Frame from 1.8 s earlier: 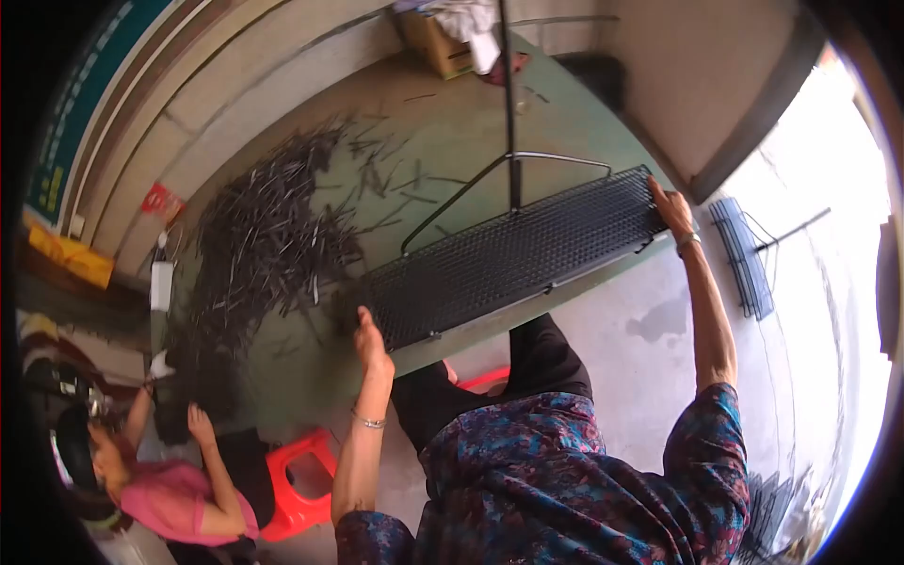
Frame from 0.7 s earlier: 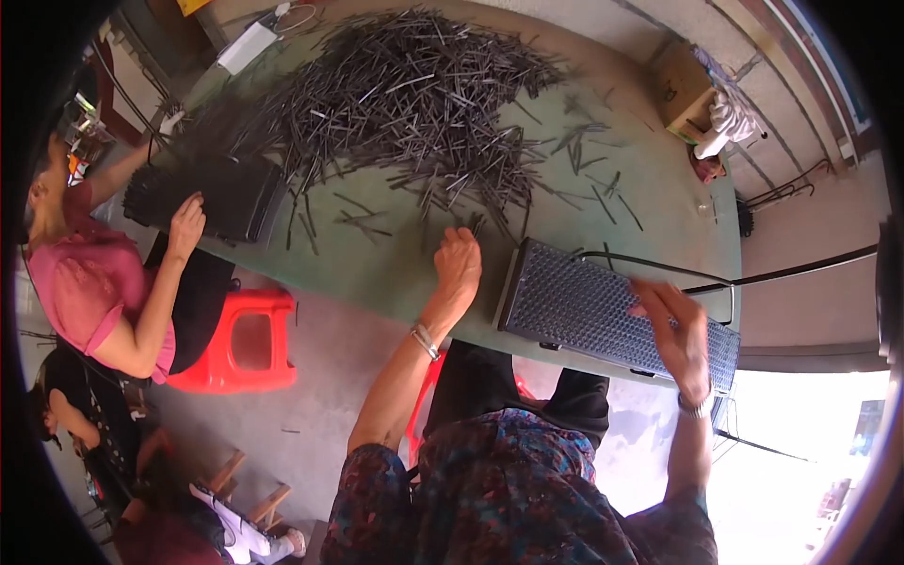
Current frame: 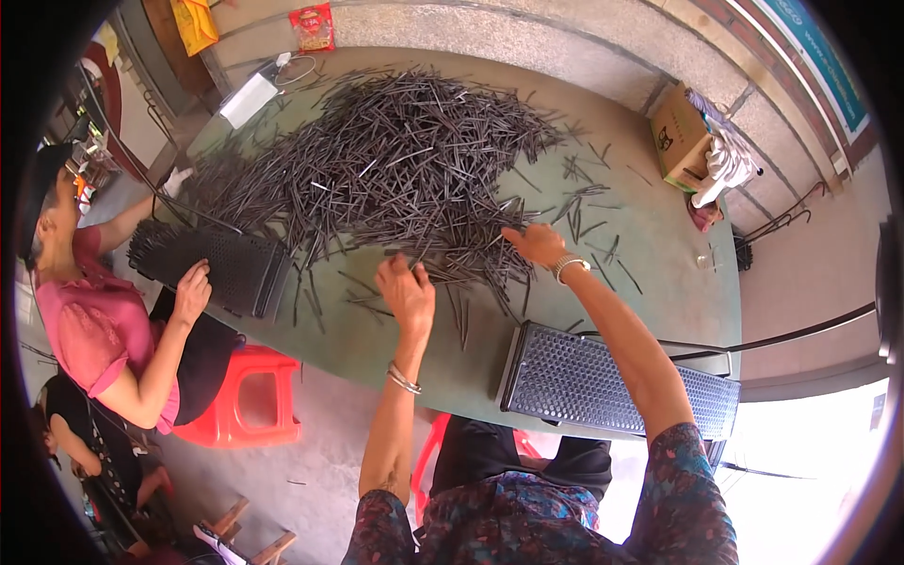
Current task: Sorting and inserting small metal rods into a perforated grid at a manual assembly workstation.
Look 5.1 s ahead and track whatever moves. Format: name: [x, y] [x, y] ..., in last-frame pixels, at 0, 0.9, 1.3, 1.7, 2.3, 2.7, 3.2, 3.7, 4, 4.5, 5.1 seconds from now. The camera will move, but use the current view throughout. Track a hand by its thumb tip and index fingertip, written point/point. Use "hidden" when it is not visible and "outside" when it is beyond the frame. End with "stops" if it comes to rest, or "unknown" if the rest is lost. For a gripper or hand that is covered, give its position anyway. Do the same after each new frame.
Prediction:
bundle of thin dark rods: hidden hidden hidden [493, 272] [501, 274] [498, 275] [513, 252] [514, 250] [482, 260] [505, 269] [495, 251]
left hand: [418, 262]/[402, 256] [417, 302]/[412, 293] [451, 298]/[456, 296] [468, 258]/[479, 270] [485, 240]/[497, 255] [489, 241]/[500, 252] [487, 209]/[490, 218] [485, 208]/[494, 212] [459, 216]/[465, 228] [484, 235]/[502, 229] [510, 256]/[499, 243]
right hand: [501, 233]/[525, 235] [520, 243]/[520, 236] [520, 238]/[510, 221] [504, 257]/[508, 258] [503, 259]/[510, 256] [497, 275]/[504, 266] [535, 243]/[534, 259] [546, 251]/[539, 266] [576, 231]/[569, 246] [517, 244]/[520, 244] [464, 265]/[499, 207]

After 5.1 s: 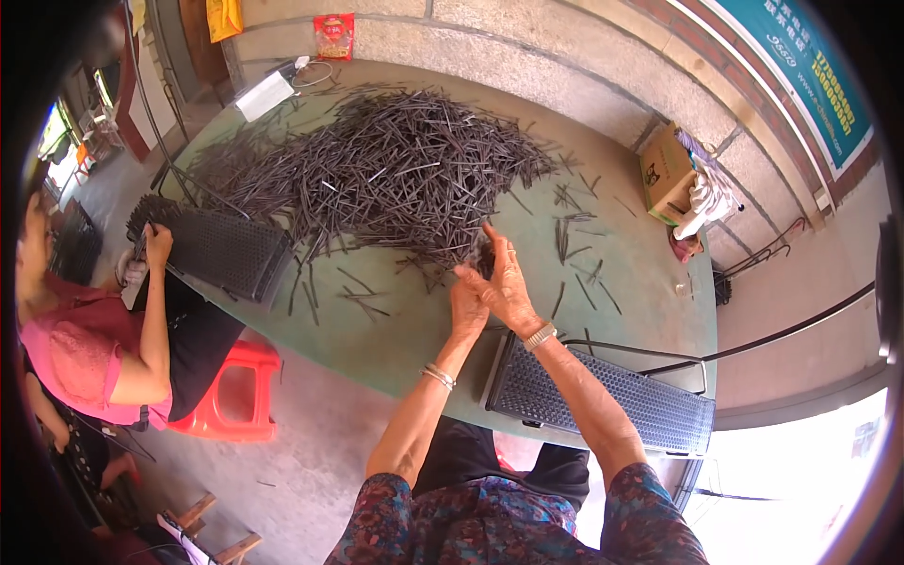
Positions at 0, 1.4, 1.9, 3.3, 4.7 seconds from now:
bundle of thin dark rods: [483, 263] [471, 269] [458, 284] [483, 285] [469, 272]
left hand: [497, 269]/[487, 257] [487, 268]/[470, 251] [444, 248]/[450, 257] [482, 244]/[486, 249] [466, 241]/[468, 246]
right hand: [455, 272]/[490, 221] [484, 274]/[511, 271] [471, 294]/[507, 272] [485, 264]/[483, 257] [521, 264]/[528, 273]

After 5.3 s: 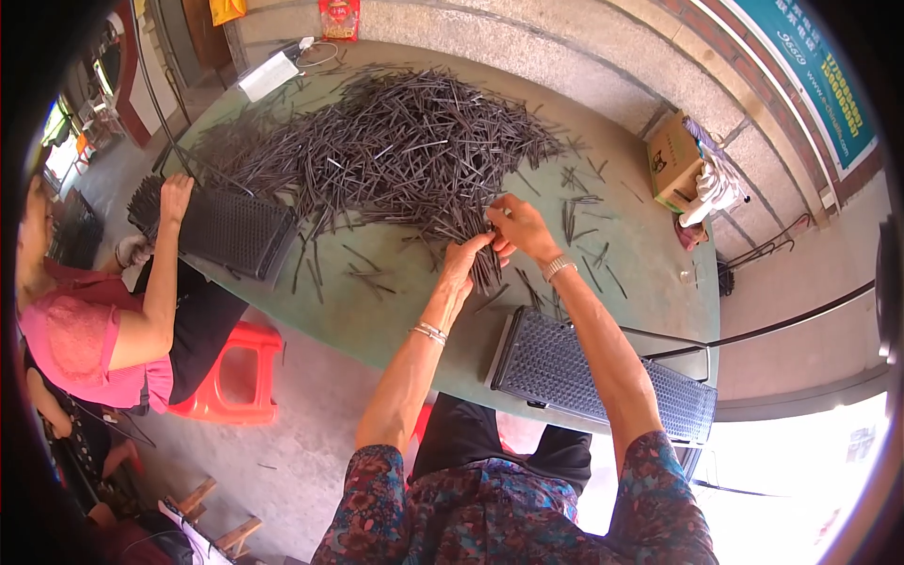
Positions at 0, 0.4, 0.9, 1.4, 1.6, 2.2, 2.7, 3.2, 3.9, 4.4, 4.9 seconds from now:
bundle of thin dark rods: [482, 260] [473, 239] [459, 253] [474, 277] [476, 260] [460, 296] [465, 299] [462, 290] [516, 354] [506, 359] [487, 376]
thin dark rod: hidden hidden hidden hidden hidden hidden hidden hidden [541, 352] [542, 359] [548, 307]
left hand: [491, 230]/[500, 233] [468, 203]/[472, 212] [462, 220]/[465, 226] [493, 269]/[491, 266] [486, 267]/[477, 254] [481, 293]/[466, 279] [479, 304]/[465, 288] [485, 292]/[483, 293] [541, 361]/[538, 353] [534, 361]/[529, 359] [511, 376]/[504, 364]
right hand: [495, 216]/[496, 217] [488, 269]/[484, 246] [512, 267]/[515, 268] [484, 250]/[493, 241] [451, 273]/[490, 229] [460, 279]/[459, 269] [478, 279]/[469, 271] [514, 274]/[503, 267] [552, 328]/[548, 330] [561, 331]/[553, 331] [572, 301]/[573, 299]

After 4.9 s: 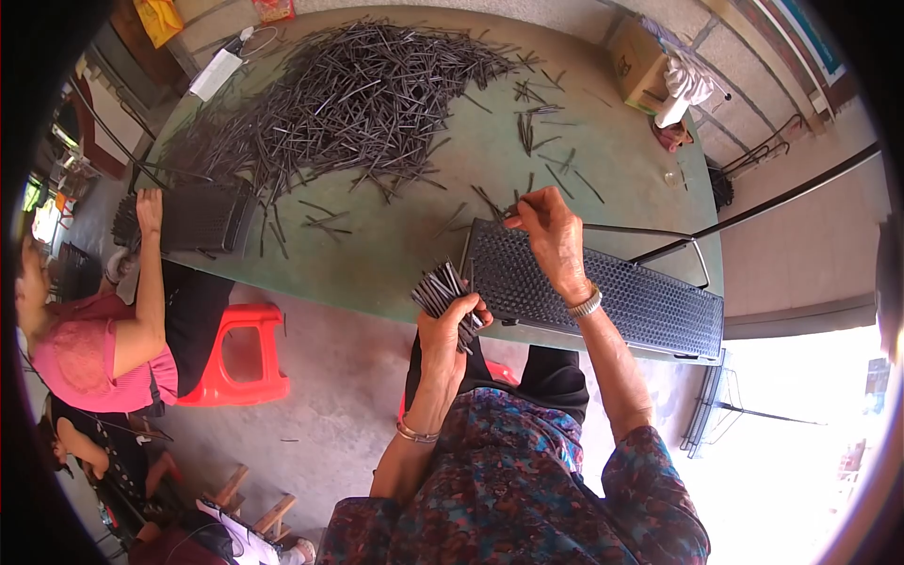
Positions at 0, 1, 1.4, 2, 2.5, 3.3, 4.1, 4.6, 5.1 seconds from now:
bundle of thin dark rods: [448, 298] [455, 311] [455, 312] [454, 312] [460, 293] [481, 294] stops
thin dark rod: hidden hidden hidden hidden [487, 278] [510, 213] [508, 212] [503, 210] hidden
left hand: [471, 295]/[465, 284] [481, 312]/[473, 300] [482, 314]/[474, 302] [481, 312]/[471, 299] [485, 295]/[481, 285] [503, 293]/[506, 292] [504, 289]/[506, 295] [505, 286]/[507, 295] [509, 288]/[510, 287]
right hand: [525, 204]/[527, 203] [514, 211]/[520, 208] [502, 218]/[510, 215] [498, 225]/[499, 215] [499, 255]/[493, 255] [529, 200]/[532, 198] [523, 207]/[523, 200] [513, 212]/[514, 202] [509, 262]/[504, 262]

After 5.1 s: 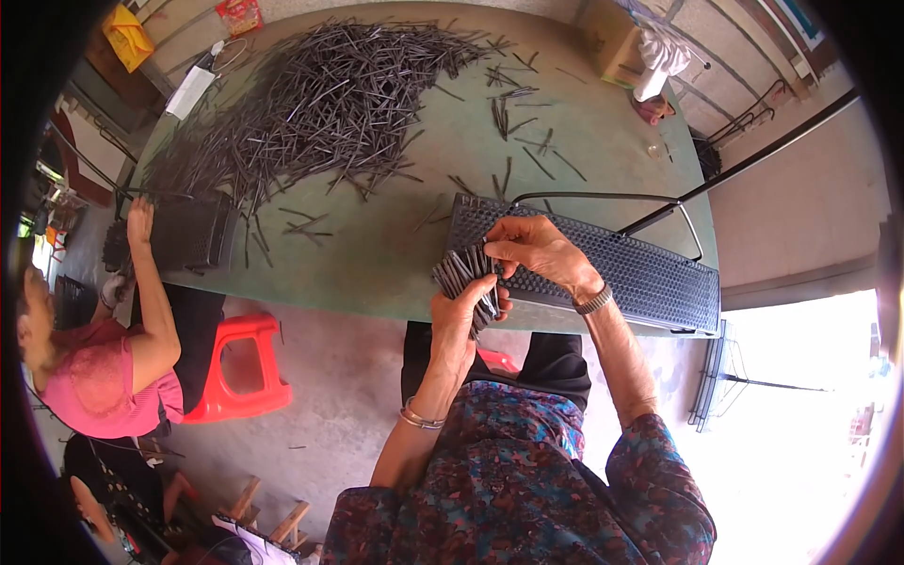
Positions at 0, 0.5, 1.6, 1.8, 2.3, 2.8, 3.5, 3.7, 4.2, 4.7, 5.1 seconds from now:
thin dark rod: [490, 263] [494, 264] [499, 253] [505, 205] [493, 199] [493, 189] hidden hidden hidden hidden hidden
small bunch of dark rods: hidden hidden hidden hidden hidden hidden [499, 279] [505, 249] [507, 249] [509, 254] [525, 217]
right hand: [488, 249]/[484, 249] [492, 241]/[486, 243] [517, 222]/[514, 223] [529, 189]/[530, 188] [511, 179]/[513, 177] [502, 193]/[500, 183] [505, 243]/[502, 243] [523, 216]/[522, 217] [524, 218]/[524, 220] [524, 228]/[518, 230] [548, 199]/[544, 198]

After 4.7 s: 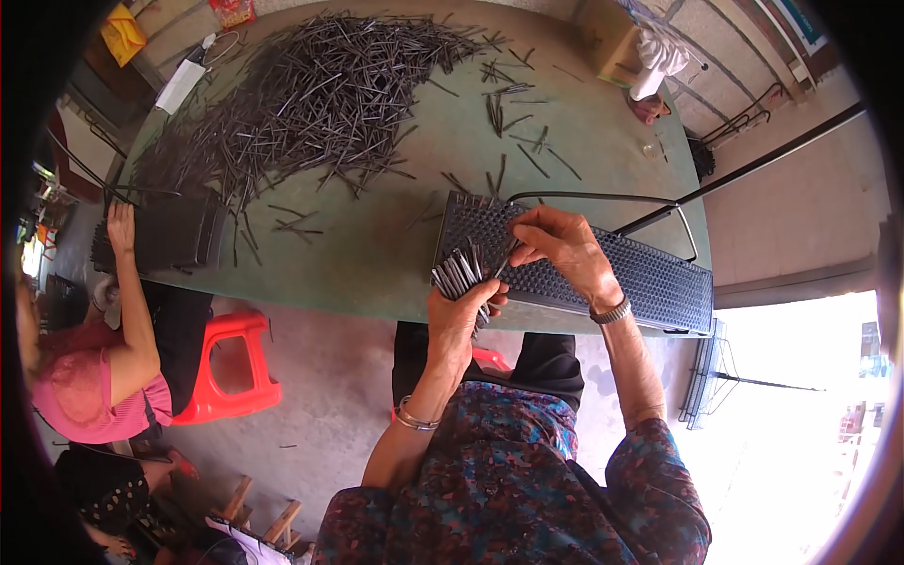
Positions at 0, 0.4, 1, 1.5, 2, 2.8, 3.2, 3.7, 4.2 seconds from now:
bundle of thin dark rods: [463, 281] [463, 282] [488, 299] [485, 301] [487, 302] [483, 301] [481, 296] [480, 289] [486, 288]
small bunch of dark rods: [507, 254] [524, 217] [511, 199] [511, 193] [508, 193] [507, 205] [509, 206] [509, 204] hidden
left hand: [495, 280]/[493, 278] [492, 277]/[490, 276] [508, 297]/[512, 290] [504, 297]/[510, 293] [508, 297]/[512, 299] [503, 296]/[507, 296] [501, 289]/[505, 292] [501, 282]/[504, 285] [509, 283]/[514, 281]
right hand: [523, 228]/[517, 230] [548, 199]/[544, 198] [532, 179]/[531, 176] [530, 182]/[528, 176] [525, 187]/[519, 179] [514, 199]/[511, 192] [516, 200]/[515, 195] [519, 209]/[518, 195] [517, 264]/[514, 263]

